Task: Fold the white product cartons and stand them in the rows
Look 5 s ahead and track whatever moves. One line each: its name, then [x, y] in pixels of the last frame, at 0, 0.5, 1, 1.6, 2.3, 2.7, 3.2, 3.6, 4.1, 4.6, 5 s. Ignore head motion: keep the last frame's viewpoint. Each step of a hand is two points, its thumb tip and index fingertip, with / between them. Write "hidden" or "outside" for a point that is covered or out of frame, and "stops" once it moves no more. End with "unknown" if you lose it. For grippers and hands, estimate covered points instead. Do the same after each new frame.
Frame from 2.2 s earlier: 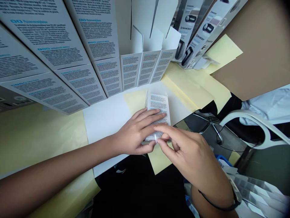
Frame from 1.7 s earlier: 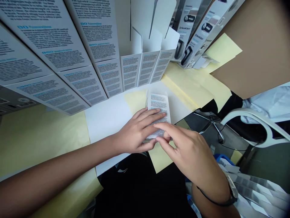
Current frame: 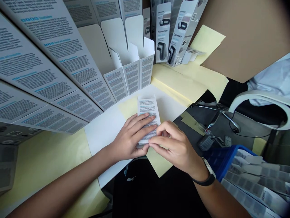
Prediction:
white product carton: [148, 117] [148, 117] [149, 118] [149, 118] [149, 118] [149, 118] [149, 118] [150, 121] [149, 122] [162, 92] outside
left hand: [152, 145]/[157, 127] [152, 146]/[157, 127] [150, 144]/[157, 126] [154, 146]/[158, 126] [153, 144]/[156, 127] [154, 145]/[157, 126] [155, 146]/[157, 126] [150, 148]/[156, 126] [141, 125]/[141, 105] [131, 123]/[129, 104] [144, 135]/[146, 123]
right hand: [153, 140]/[150, 144] [151, 141]/[148, 138] [160, 141]/[153, 124] [159, 134]/[151, 129] [152, 136]/[149, 127] [151, 138]/[150, 128] [155, 134]/[151, 127] [175, 123]/[174, 117] [160, 127]/[153, 116] [163, 107]/[174, 77] [131, 13]/outside

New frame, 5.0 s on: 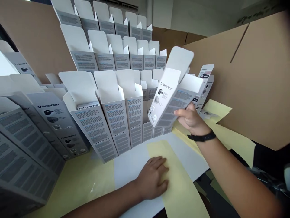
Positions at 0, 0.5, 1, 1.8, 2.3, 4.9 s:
white product carton: [172, 99] [158, 93] [153, 96] [149, 103] stops
right hand: [173, 111]/[173, 93] [161, 104]/[157, 93] [155, 106]/[152, 97] [147, 111]/[147, 93] [161, 149]/[156, 140] [168, 170]/[162, 162]

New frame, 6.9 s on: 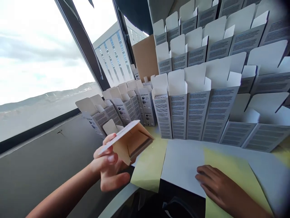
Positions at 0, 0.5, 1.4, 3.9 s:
white product carton: hidden hidden [181, 137] [191, 139]
yellow backing sheet: [233, 185] [233, 185] [233, 185] outside
right hand: [203, 182]/[196, 181] [205, 182]/[197, 180] [204, 180]/[196, 168] outside

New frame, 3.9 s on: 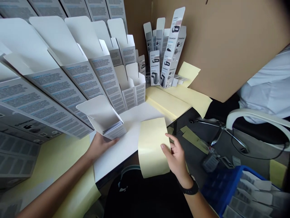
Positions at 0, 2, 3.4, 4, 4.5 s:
white product carton: [106, 121] [124, 129] stops
yellow backing sheet: [153, 147] [162, 142] [137, 163] [151, 156] [160, 210]
right hand: [163, 144]/[164, 135] [171, 152]/[175, 139] [151, 161]/[149, 169] [158, 166]/[151, 161] unknown

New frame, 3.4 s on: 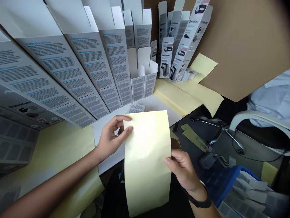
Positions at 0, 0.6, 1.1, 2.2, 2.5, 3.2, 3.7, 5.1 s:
white product carton: [137, 109] [137, 109] [137, 109] [137, 109] [137, 109] [137, 109] [137, 109] [127, 121]
yellow backing sheet: [148, 159] [164, 153] [173, 210] [156, 173] [156, 173] [198, 123] [173, 112] [168, 108]
left hand: [131, 128]/[130, 122] [143, 157]/[140, 134] [155, 186]/[157, 174] [156, 176]/[150, 171] [151, 167]/[149, 168] [125, 151]/[134, 143] [127, 124]/[136, 119] [130, 149]/[134, 115]
right hand: [165, 158]/[161, 166] [171, 163]/[163, 158] unknown

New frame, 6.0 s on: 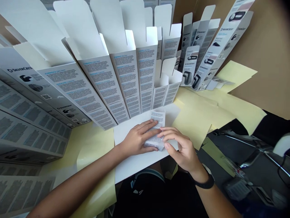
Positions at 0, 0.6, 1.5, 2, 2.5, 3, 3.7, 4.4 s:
left hand: [159, 152]/[160, 130] [160, 151]/[161, 131] [160, 150]/[161, 131] [159, 147]/[160, 130] [159, 147]/[160, 130] [159, 148]/[160, 129] [160, 150]/[160, 129] [149, 146]/[150, 119]
right hand: [164, 142]/[162, 143] [159, 141]/[158, 142] [157, 148]/[158, 146] [150, 140]/[152, 145] [152, 141]/[154, 144] [151, 140]/[149, 143] [161, 145]/[155, 141] [166, 151]/[168, 138]

